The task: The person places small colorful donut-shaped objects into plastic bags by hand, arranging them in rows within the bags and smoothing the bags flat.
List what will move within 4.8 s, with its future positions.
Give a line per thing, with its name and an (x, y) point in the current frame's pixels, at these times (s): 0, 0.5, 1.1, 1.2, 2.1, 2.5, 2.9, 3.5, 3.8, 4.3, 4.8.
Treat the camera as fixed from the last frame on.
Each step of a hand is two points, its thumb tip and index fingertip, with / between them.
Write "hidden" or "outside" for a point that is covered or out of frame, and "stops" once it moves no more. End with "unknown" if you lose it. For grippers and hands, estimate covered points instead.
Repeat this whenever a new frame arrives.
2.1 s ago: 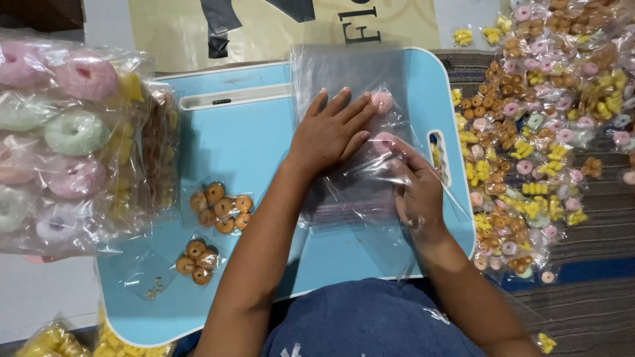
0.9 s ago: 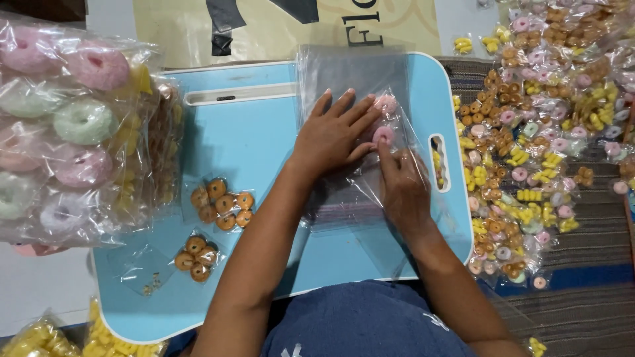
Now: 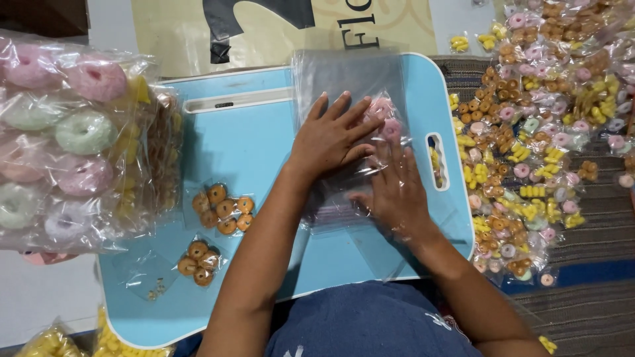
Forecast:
clear plastic bag with a row of pink donuts: (375, 184) (373, 185) (370, 188) (372, 189) (376, 188) (368, 203) (354, 199) (350, 197) (359, 195) (370, 197) (378, 198)
wrapped pale pink donut: (475, 156) (475, 156) (475, 156) (475, 156) (475, 156) (475, 156) (475, 156) (476, 154) (460, 161) (499, 163) (383, 220)
left hand: (375, 151)/(380, 117) (373, 148)/(377, 122) (370, 175)/(370, 140) (368, 179)/(373, 140) (372, 178)/(379, 145) (368, 181)/(375, 148) (378, 181)/(370, 150) (371, 175)/(365, 145) (376, 174)/(370, 144) (387, 182)/(382, 147) (379, 221)/(374, 204)
right hand: (344, 196)/(372, 163) (347, 192)/(377, 163) (345, 188)/(372, 154) (350, 224)/(373, 173) outside (533, 244)/(531, 244) (421, 337)/(408, 337) (467, 165)/(468, 151) (449, 170)/(459, 153) (499, 166)/(512, 154) (391, 219)/(384, 192)

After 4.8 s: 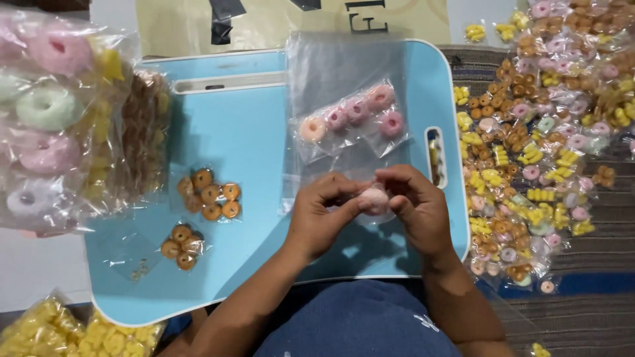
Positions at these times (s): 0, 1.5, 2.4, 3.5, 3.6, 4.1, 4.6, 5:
wrapped pale pink donut: (373, 200) (341, 202) (347, 206) (357, 200) (359, 199) (547, 176) (416, 251) (392, 207)
left hand: (372, 204)/(369, 186) (360, 215)/(343, 175) (347, 218)/(338, 174) (348, 206)/(340, 188) (350, 205)/(340, 179) (377, 237)/(376, 221) (385, 227)/(376, 224) (390, 226)/(381, 229)
right hand: (384, 201)/(380, 175) (353, 207)/(355, 182) (359, 220)/(374, 171) (358, 215)/(373, 186) (362, 213)/(377, 185) (536, 188)/(565, 161) (423, 267)/(421, 256) (400, 238)/(403, 217)

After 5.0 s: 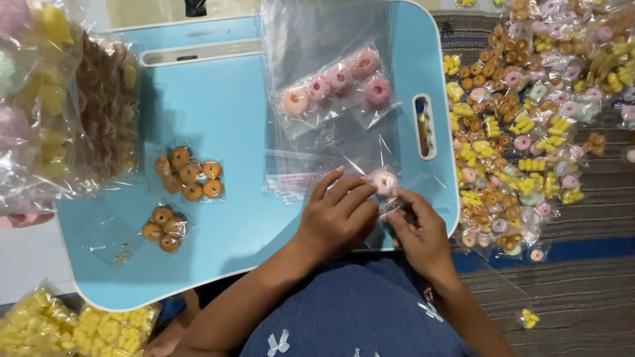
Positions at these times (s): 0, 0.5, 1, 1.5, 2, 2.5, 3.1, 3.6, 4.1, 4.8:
wrapped pale pink donut: (383, 182) (371, 143) (362, 115) (358, 107) (357, 105) (358, 105) (356, 98) (355, 96) (355, 92) (359, 96)
left hand: (381, 201)/(372, 205) (390, 200)/(381, 206) (327, 85)/(341, 61) (326, 98)/(352, 68) (345, 119)/(360, 86) (346, 127)/(361, 86) (334, 127)/(341, 79) (330, 134)/(340, 101) (339, 138)/(348, 95) (341, 138)/(347, 106)
right hand: (391, 216)/(394, 194) (397, 181)/(390, 157) (389, 154)/(384, 132) (381, 149)/(378, 124) (368, 150)/(371, 116) (373, 151)/(376, 117) (375, 144)/(376, 111) (375, 141)/(377, 107) (376, 145)/(377, 111) (373, 150)/(379, 110)

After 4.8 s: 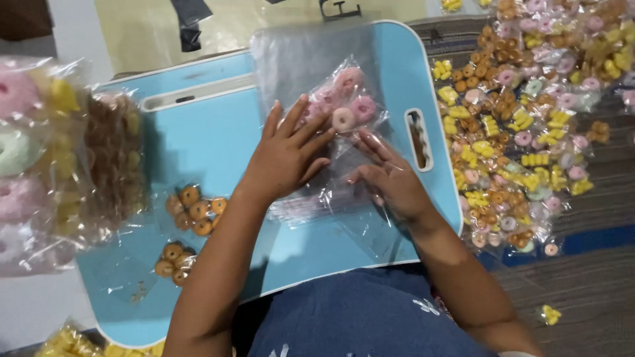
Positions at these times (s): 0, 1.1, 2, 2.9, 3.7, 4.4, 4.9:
wrapped pale pink donut: hidden (459, 180) (372, 175) (341, 205) (336, 205) (336, 197) (333, 198)
left hand: (330, 161)/(333, 130) (325, 182)/(322, 138) (351, 203)/(340, 157) (328, 212)/(330, 211) (338, 216)/(335, 199) (332, 218)/(327, 197) (329, 208)/(329, 199)
right hand: (362, 170)/(364, 130) (458, 183)/(456, 171) (377, 192)/(404, 118) (331, 222)/(334, 194) (355, 208)/(359, 201) (353, 200)/(351, 192) (331, 216)/(332, 197)

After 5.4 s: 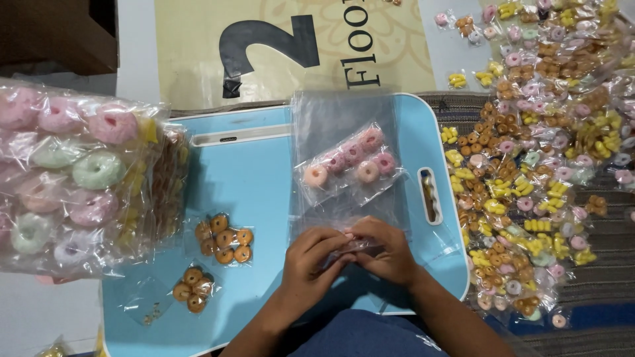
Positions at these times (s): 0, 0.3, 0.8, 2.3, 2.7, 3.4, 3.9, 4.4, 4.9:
left hand: (351, 259)/(350, 238) (348, 254)/(347, 239) (342, 256)/(347, 248) (353, 258)/(352, 250) stops
right hand: (348, 258)/(347, 232) (354, 257)/(361, 226) (351, 265)/(358, 226) (352, 271)/(355, 249) (348, 266)/(350, 247) (347, 267)/(347, 247) (353, 267)/(355, 258) (355, 263)/(359, 255) (356, 264)/(358, 252)

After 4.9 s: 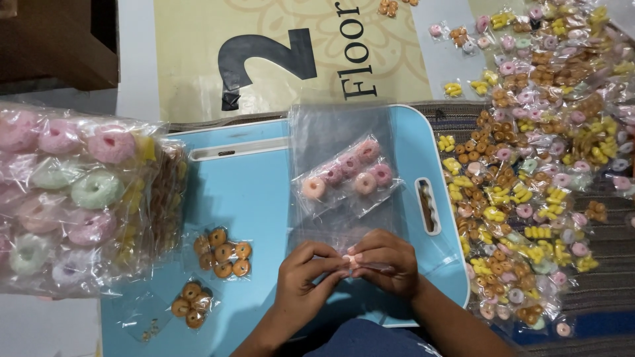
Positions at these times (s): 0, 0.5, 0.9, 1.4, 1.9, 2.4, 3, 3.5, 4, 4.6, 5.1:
left hand: (346, 273)/(349, 263) (345, 273)/(348, 265) (348, 273)/(348, 266) (351, 279)/(350, 272) (356, 284)/(355, 275) (356, 281)/(354, 273) (354, 279)/(354, 273) (348, 278)/(349, 271) (342, 275)/(345, 269) (344, 275)/(344, 267) (348, 274)/(347, 267)

